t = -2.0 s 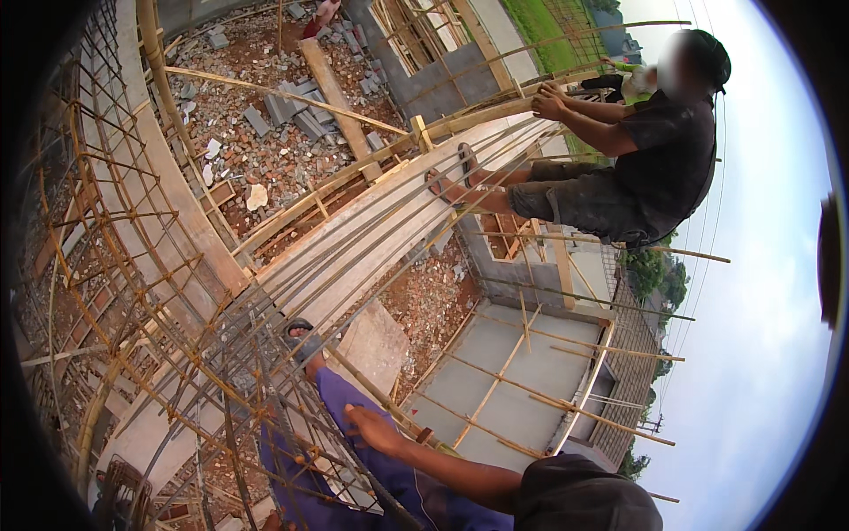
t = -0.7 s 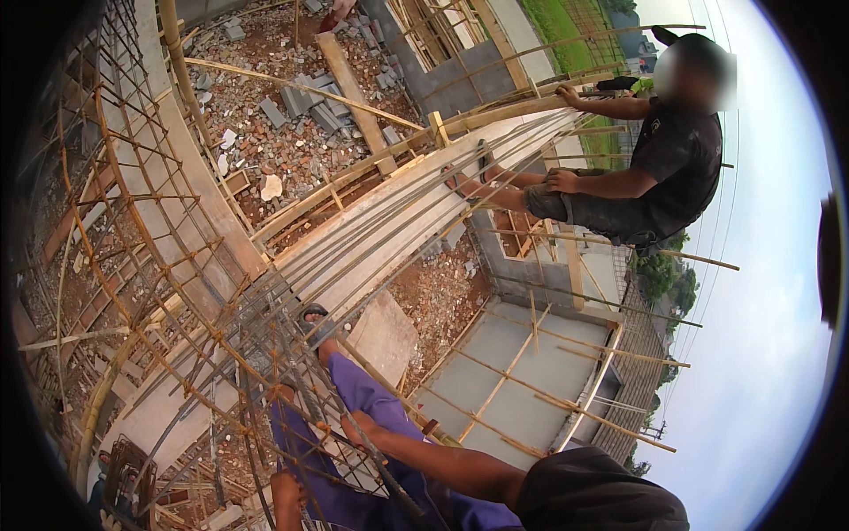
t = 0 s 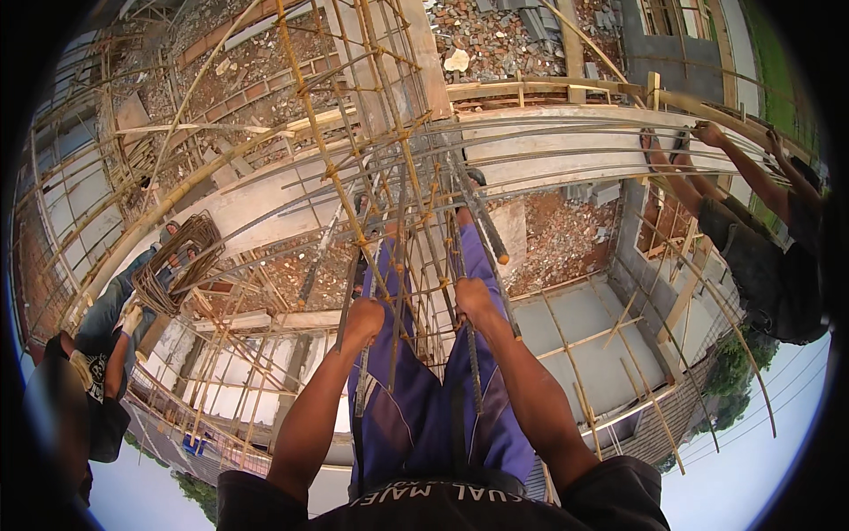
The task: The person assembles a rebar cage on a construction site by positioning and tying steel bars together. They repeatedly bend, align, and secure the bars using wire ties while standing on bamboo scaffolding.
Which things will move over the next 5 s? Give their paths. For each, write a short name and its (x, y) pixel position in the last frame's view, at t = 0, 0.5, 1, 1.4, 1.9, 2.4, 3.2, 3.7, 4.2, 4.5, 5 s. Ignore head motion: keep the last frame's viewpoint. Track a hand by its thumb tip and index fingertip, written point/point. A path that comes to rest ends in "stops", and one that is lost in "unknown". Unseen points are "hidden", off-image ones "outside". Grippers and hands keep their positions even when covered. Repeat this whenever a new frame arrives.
right hand: (462, 281)/(455, 296) (461, 279)/(456, 294) (459, 278)/(453, 293) (458, 277)/(452, 291) (455, 275)/(450, 291) (456, 278)/(451, 289) (441, 287)/(445, 283) (447, 283)/(446, 289) stops

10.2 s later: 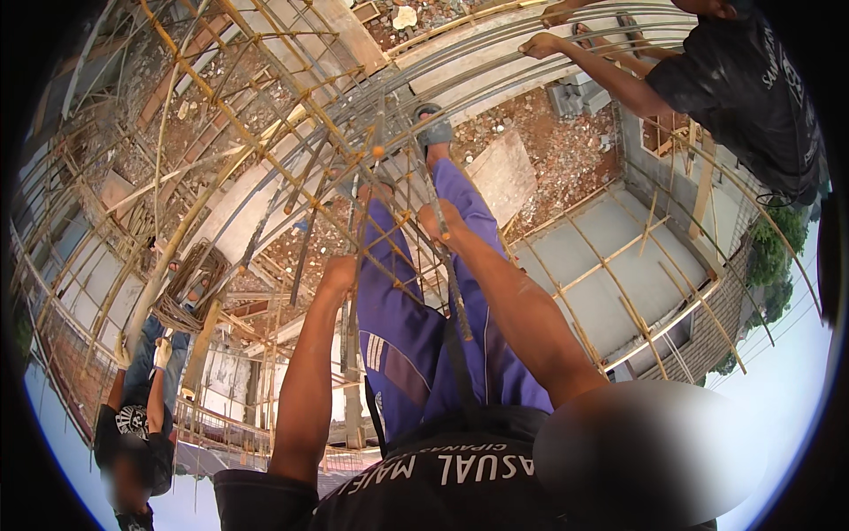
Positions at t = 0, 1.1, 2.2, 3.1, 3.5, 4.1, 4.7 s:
right hand: (425, 224)/(428, 231) (420, 210)/(425, 216) (421, 200)/(421, 211) (428, 192)/(429, 201) (440, 110)/(439, 99) (424, 100)/(427, 87) (378, 78)/(394, 72)

